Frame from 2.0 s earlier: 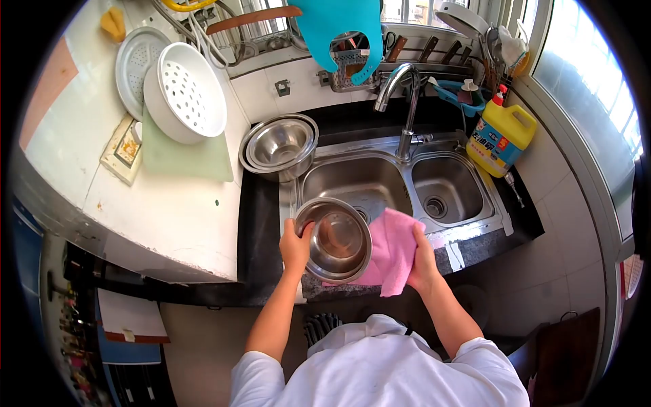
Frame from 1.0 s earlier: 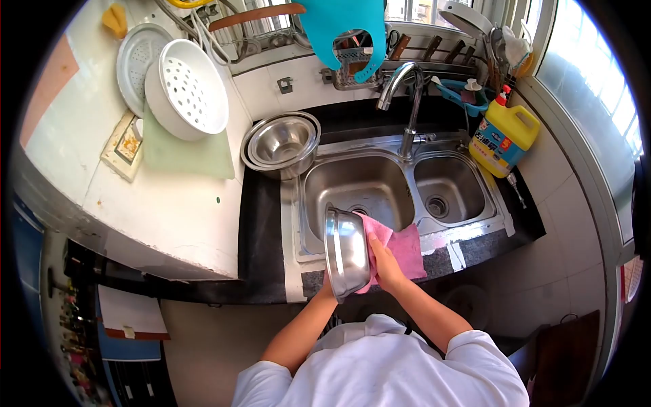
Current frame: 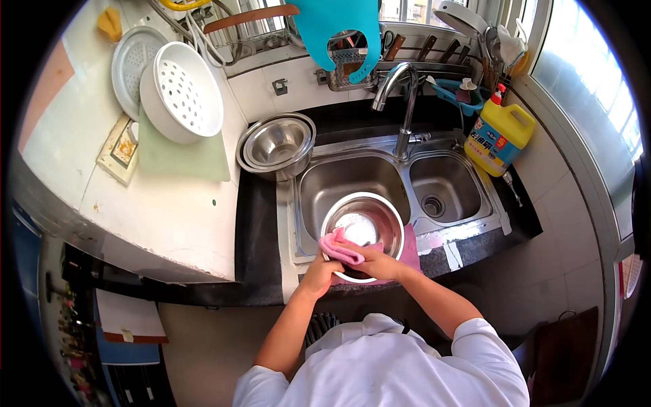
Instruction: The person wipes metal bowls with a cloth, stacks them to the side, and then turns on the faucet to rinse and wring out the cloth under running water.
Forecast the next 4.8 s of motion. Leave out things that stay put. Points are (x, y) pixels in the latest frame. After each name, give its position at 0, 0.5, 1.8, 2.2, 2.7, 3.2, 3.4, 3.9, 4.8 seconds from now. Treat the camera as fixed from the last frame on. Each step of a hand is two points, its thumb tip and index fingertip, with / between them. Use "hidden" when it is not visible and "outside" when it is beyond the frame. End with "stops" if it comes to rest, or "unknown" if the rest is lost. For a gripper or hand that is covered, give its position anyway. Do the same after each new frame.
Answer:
small stainless steel bowl: (362, 234) (347, 238) (357, 228) (356, 247) (357, 244) (366, 237) (357, 241) (349, 241) (361, 230)
light pink cloth: (344, 249) (382, 243) (358, 260) (360, 267) (353, 269) (351, 264) (359, 264) (348, 267) (350, 261)
left hand: (341, 270)/(344, 240) (326, 252)/(323, 221) (346, 239)/(330, 221) (337, 243)/(334, 228) (333, 244)/(335, 231) (351, 248)/(335, 226) (335, 242)/(328, 226) (323, 236)/(322, 224) (337, 243)/(331, 231)
right hand: (349, 268)/(335, 247) (383, 264)/(365, 258) (364, 273)/(354, 252) (372, 283)/(354, 271) (367, 286)/(352, 269) (353, 283)/(348, 263) (370, 280)/(356, 267) (360, 284)/(347, 267) (351, 277)/(346, 253)

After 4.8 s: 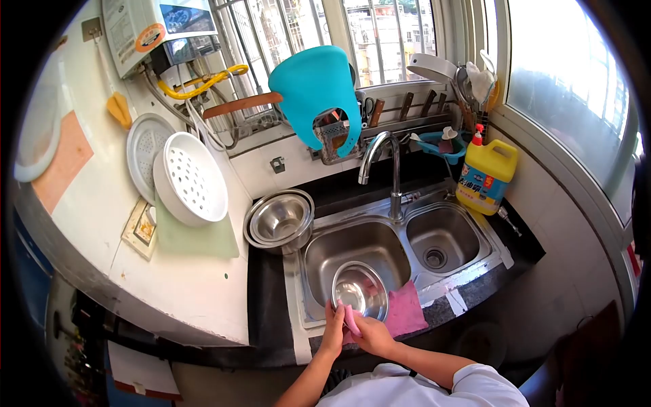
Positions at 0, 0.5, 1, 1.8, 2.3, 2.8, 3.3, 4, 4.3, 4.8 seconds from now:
small stainless steel bowl: (360, 293) (362, 296) (357, 291) (361, 287) (360, 295) (351, 307) (363, 307) (352, 312) (361, 303) (358, 293)
left hand: (338, 307)/(333, 296) (343, 309)/(329, 299) (328, 306)/(319, 295) (347, 311)/(331, 296) (336, 310)/(325, 299) (323, 307)/(316, 299) (339, 321)/(333, 304) (325, 308)/(329, 299) (341, 315)/(331, 304) (338, 308)/(329, 298)
right hand: (355, 336)/(347, 315) (358, 336)/(350, 315) (365, 332)/(355, 316) (359, 336)/(352, 321) (362, 340)/(356, 324) (368, 342)/(354, 330) (367, 350)/(355, 336) (369, 347)/(353, 335) (352, 343)/(348, 329) (361, 337)/(352, 320)

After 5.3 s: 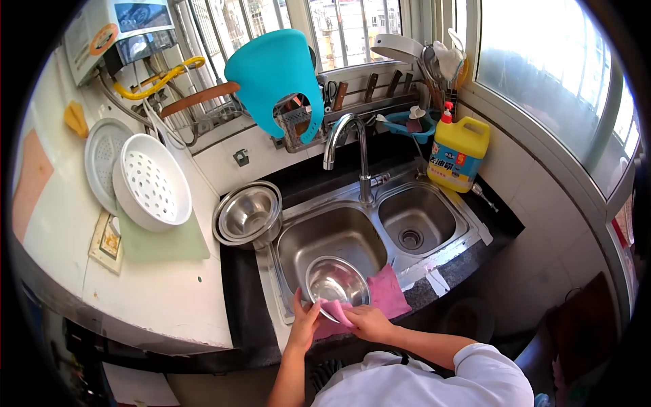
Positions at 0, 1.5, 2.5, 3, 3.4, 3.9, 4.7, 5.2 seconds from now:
small stainless steel bowl: (337, 287) (327, 303) (325, 295) (309, 284) (316, 281) (339, 307) (294, 305) (306, 317)
light pink cloth: (337, 311) (334, 323) (325, 322) (347, 286) (320, 289) (343, 278) (330, 323) (304, 306)
left hand: (318, 304)/(306, 291) (302, 302)/(303, 293) (302, 304)/(299, 295) (311, 306)/(311, 298) (334, 307)/(339, 303) (335, 313)/(325, 300) (329, 303)/(331, 290) (330, 314)/(329, 299)
right hand: (348, 328)/(338, 315) (353, 333)/(334, 327) (339, 337)/(328, 324) (348, 312)/(347, 289) (321, 316)/(318, 286) (335, 268)/(325, 271) (329, 321)/(329, 301) (312, 332)/(297, 306)

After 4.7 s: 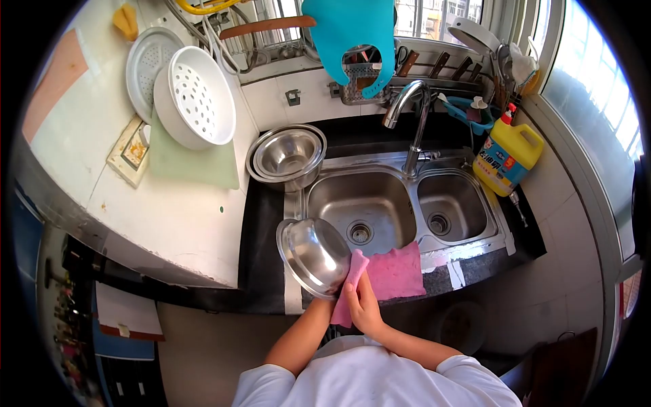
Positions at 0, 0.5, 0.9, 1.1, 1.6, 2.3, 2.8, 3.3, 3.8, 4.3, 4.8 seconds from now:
small stainless steel bowl: (314, 257) (324, 273) (331, 277) (319, 268) (320, 257) (347, 280) (349, 268) (327, 260) (327, 249) (356, 276) (350, 263)
light pink cloth: (351, 285) (335, 261) (362, 258) (363, 266) (331, 283) (367, 253) (373, 291) (379, 279) (333, 275) (370, 249) (374, 298)
left hand: (350, 265)/(355, 252) (350, 276)/(352, 260) (351, 276)/(349, 257) (339, 273)/(348, 260) (347, 273)/(355, 263) (353, 284)/(362, 278) (343, 255)/(344, 254) (313, 246)/(301, 248) (353, 277)/(354, 262) (357, 279)/(362, 266) (340, 252)/(337, 250)
right hand: (351, 283)/(356, 262) (336, 291)/(328, 259) (359, 257)/(355, 232) (362, 266)/(360, 242) (337, 314)/(321, 297) (364, 239)/(351, 230) (367, 257)/(349, 260) (388, 260)/(368, 262) (335, 302)/(323, 282) (366, 237)/(354, 233) (369, 264)/(352, 266)

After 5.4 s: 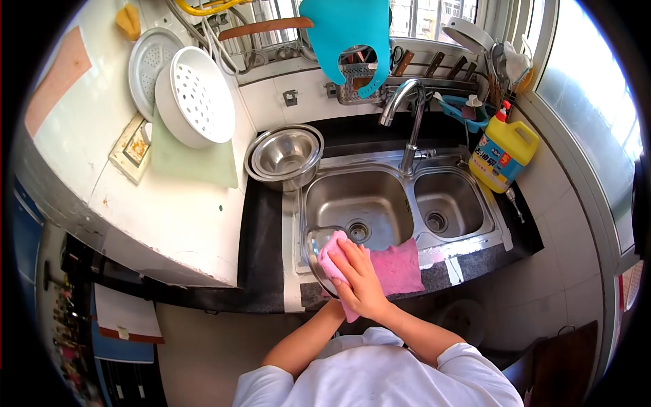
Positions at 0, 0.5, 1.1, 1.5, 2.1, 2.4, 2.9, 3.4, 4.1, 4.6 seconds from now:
small stainless steel bowl: (323, 258) (338, 272) (336, 249) (352, 280) (351, 255) (335, 233) (377, 272) (373, 271) (365, 241) (371, 272)
light pink cloth: (337, 265) (367, 257) (333, 276) (368, 256) (371, 300) (398, 264) (371, 230) (374, 231) (387, 239) (374, 231)
left hand: (348, 268)/(361, 260) (340, 273)/(354, 267) (354, 276)/(363, 270) (351, 282)/(359, 277) (339, 243)/(331, 243) (315, 250)/(312, 243) (356, 283)/(362, 267) (343, 282)/(346, 247) (345, 268)/(329, 241) (341, 281)/(343, 251)
right hand: (338, 279)/(337, 252) (369, 246)/(358, 243) (336, 303)/(325, 280) (364, 247)/(353, 235) (357, 271)/(347, 272) (410, 247)/(395, 245) (374, 248)/(378, 215) (374, 243)/(380, 225) (386, 237)/(391, 227) (375, 246)/(377, 231)

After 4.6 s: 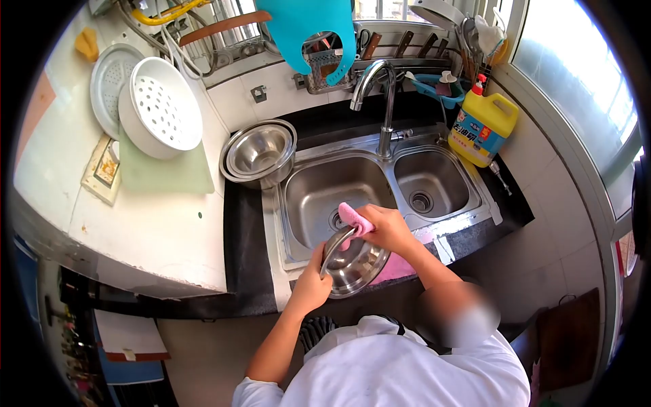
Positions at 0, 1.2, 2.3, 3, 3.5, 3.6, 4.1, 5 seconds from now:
small stainless steel bowl: (356, 263) (350, 251) (347, 241) (348, 217) (304, 225) (319, 220) (348, 259) (289, 261)
light pink cloth: (354, 220) (366, 218) (376, 214) (340, 270) (374, 228) (342, 253) (350, 214) (343, 254)
left hand: (327, 275)/(326, 244) (330, 266)/(320, 239) (330, 260)/(308, 226) (311, 242)/(300, 222) (315, 248)/(314, 243) (328, 243)/(335, 235) (344, 270)/(352, 270) (320, 240)/(333, 246)
right hand: (358, 235)/(357, 220) (369, 233)/(368, 214) (376, 221)/(379, 209) (339, 261)/(334, 255) (367, 254)/(372, 225) (344, 279)/(343, 246) (353, 237)/(347, 221) (341, 268)/(332, 263)

